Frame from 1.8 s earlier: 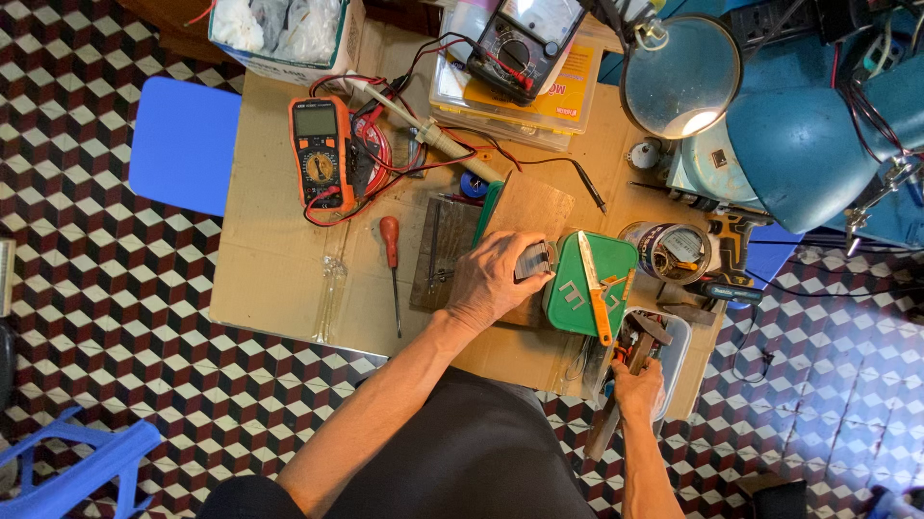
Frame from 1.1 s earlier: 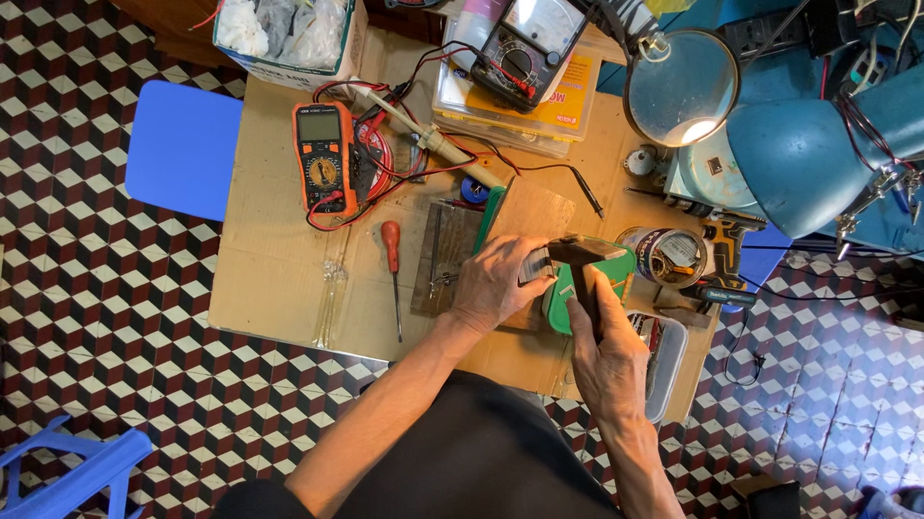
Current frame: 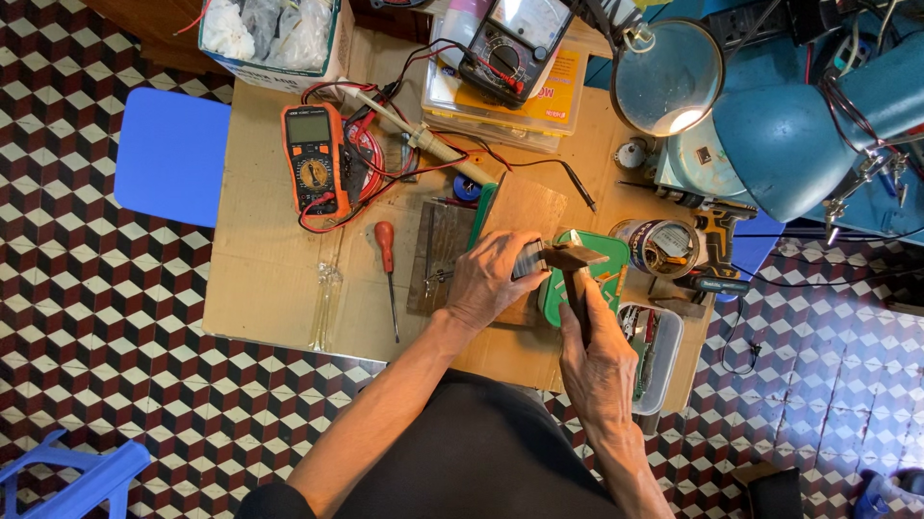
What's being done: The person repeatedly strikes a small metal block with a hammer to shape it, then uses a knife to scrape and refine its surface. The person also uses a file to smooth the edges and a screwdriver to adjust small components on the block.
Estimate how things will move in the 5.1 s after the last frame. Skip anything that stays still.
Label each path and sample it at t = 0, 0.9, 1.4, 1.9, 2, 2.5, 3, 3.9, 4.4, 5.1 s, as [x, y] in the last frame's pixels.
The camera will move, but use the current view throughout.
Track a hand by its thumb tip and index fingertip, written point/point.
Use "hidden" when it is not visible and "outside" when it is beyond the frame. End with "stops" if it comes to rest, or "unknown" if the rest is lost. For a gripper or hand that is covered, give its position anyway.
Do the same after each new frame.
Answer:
small laminated metal transformer block: [530, 259] [529, 258] [525, 251] [532, 249] [531, 242] [537, 242] [536, 242] [542, 261] [535, 251] [529, 253]
hammer with wooden handle: hidden [699, 224] [884, 278] [909, 352] outside [912, 340] [803, 364] [653, 315] stops
knife with orange handle: [576, 242] [576, 242] [576, 242] [576, 242] [576, 242] [576, 242] [576, 242] [606, 274] [594, 310] [584, 303]
left hand: [544, 278]/[534, 236] [537, 274]/[533, 231] [539, 264]/[528, 233] [531, 242]/[524, 226] [533, 233]/[529, 215] [549, 264]/[533, 220] [546, 260]/[527, 225] [545, 281]/[538, 240] [535, 266]/[542, 227] [536, 274]/[538, 231]
right hand: [566, 312]/[588, 276] [570, 328]/[593, 291] [607, 348]/[630, 322] [624, 363]/[648, 345] [622, 362]/[647, 342] [618, 351]/[639, 333] [648, 378]/[675, 374] [593, 290]/[604, 277] [579, 341]/[582, 306] [584, 343]/[579, 301]

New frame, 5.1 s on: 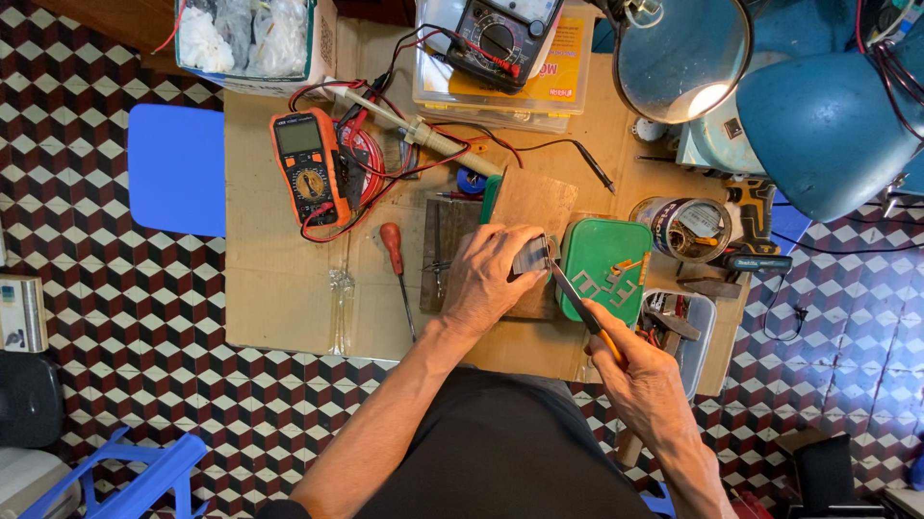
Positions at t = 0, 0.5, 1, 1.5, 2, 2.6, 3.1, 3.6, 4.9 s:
knife with orange handle: [588, 316] [600, 316] [593, 285] [588, 279] [596, 271] [601, 272] [600, 274] [603, 274] [595, 276]
right hand: [597, 348]/[591, 302] [604, 336]/[592, 293] [607, 312]/[575, 272] [589, 278]/[599, 296] [593, 278]/[592, 258] [591, 280]/[576, 263] [590, 281]/[575, 267] [589, 280]/[572, 263] [599, 282]/[589, 262]

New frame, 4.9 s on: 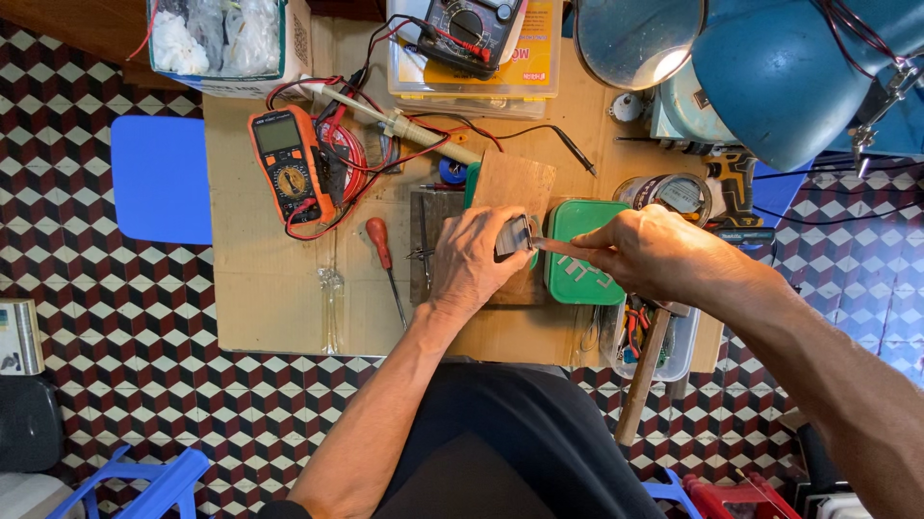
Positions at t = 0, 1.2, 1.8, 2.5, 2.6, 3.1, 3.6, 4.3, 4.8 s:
hammer with wooden handle: [647, 360] [647, 360] [647, 360] [662, 340] [658, 334] [660, 327] [572, 257] [579, 268] [563, 259]
knife with orange handle: [580, 252] [572, 251] [650, 247] [595, 262] stops
left hand: [528, 254]/[519, 213] [537, 251]/[525, 204] [533, 248]/[526, 209] [534, 251]/[522, 208] [534, 250]/[523, 209] [539, 242]/[523, 204] stops
right hand: [584, 257]/[574, 239] [586, 261]/[587, 264] [664, 266]/[645, 249] [648, 335]/[686, 336] [632, 335]/[673, 336] [643, 334]/[645, 323] [561, 279]/[577, 243] [565, 292]/[590, 258] [550, 288]/[566, 252]

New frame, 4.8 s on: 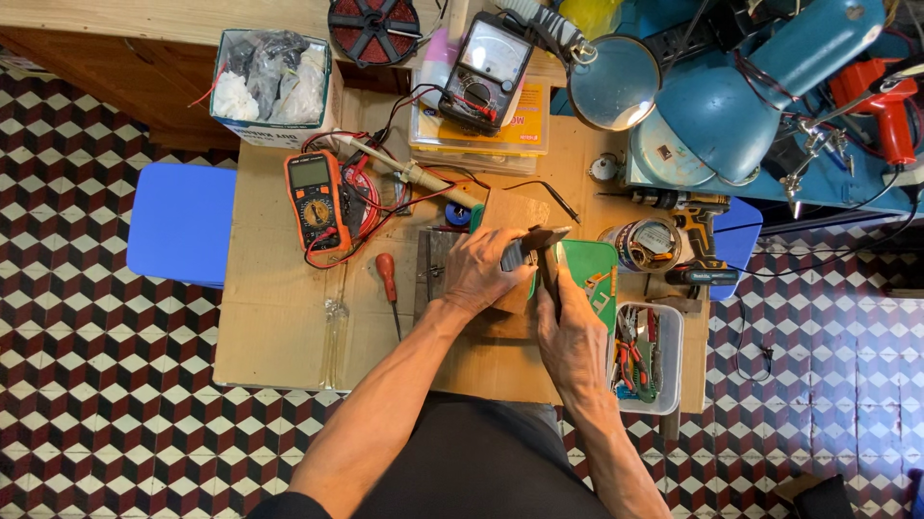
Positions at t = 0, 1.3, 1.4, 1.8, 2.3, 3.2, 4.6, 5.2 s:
hammer with wooden handle: [552, 280] [553, 281] [559, 274] [560, 271] [556, 281] [548, 266] [613, 370] [594, 368]
left hand: [529, 267]/[520, 233] [527, 267]/[516, 236] [525, 263]/[517, 237] [525, 269]/[514, 236] [526, 266]/[515, 234] [522, 269]/[508, 221] [518, 254]/[513, 238] [513, 280]/[518, 238]
right hand: [544, 299]/[554, 270] [544, 296]/[555, 265] [551, 295]/[560, 275] [552, 285]/[564, 257] [550, 299]/[560, 276] [541, 277]/[553, 255] [601, 373]/[605, 367] [584, 372]/[588, 365]

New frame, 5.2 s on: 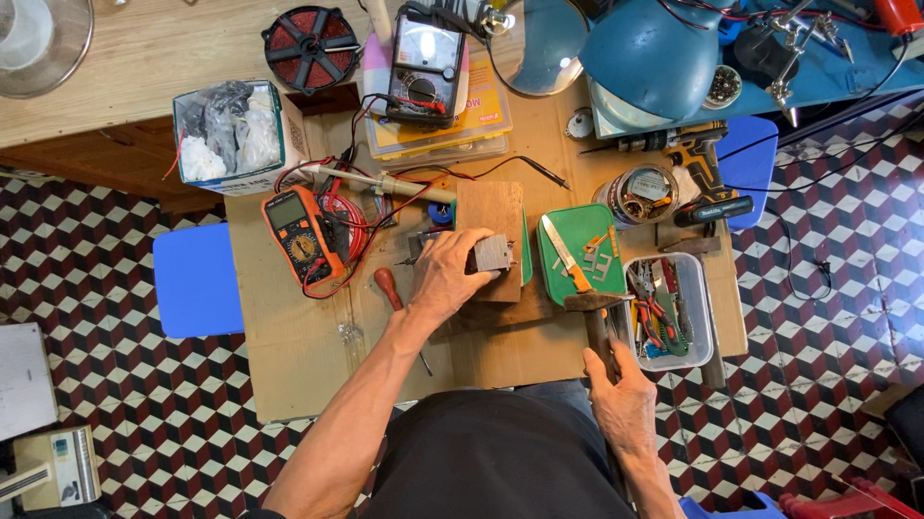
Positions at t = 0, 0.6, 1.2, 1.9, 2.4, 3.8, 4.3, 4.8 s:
small laminated metal transformer block: [492, 254] [487, 242] [482, 247] [481, 249] [488, 252] [494, 280] stops
hammer with wooden handle: [602, 345] [577, 311] [517, 261] [516, 271] [599, 310] [605, 332] [668, 336] [660, 344]
left hand: [496, 277]/[490, 234] [501, 268]/[482, 222] [504, 258]/[483, 230] [503, 260]/[483, 229] [491, 262]/[476, 227] [511, 292]/[491, 258] stops
right hand: [590, 352]/[595, 343] [566, 328]/[578, 300] [519, 282]/[521, 249] [519, 288]/[521, 259] [587, 323]/[600, 296] [595, 341]/[609, 321] [653, 344]/[678, 330] [647, 350]/[668, 343]

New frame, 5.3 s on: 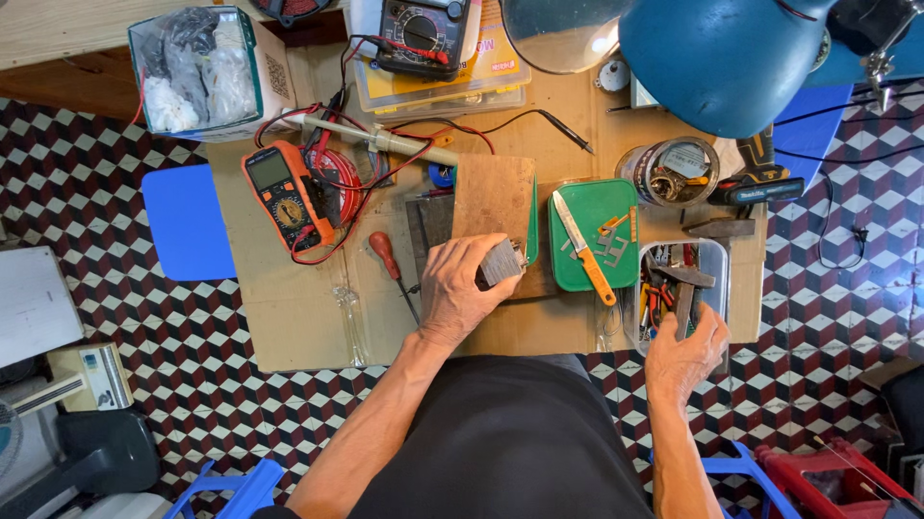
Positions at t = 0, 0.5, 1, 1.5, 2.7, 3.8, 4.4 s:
knife with orange handle: [582, 249] [582, 249] [582, 249] [582, 249] [582, 249] [582, 249] [602, 254]
right hand: [671, 317]/[704, 303] [625, 279]/[630, 271] [532, 282]/[540, 265] [613, 278]/[617, 272] [615, 257]/[634, 243] [613, 234]/[617, 230] [600, 286]/[615, 270]

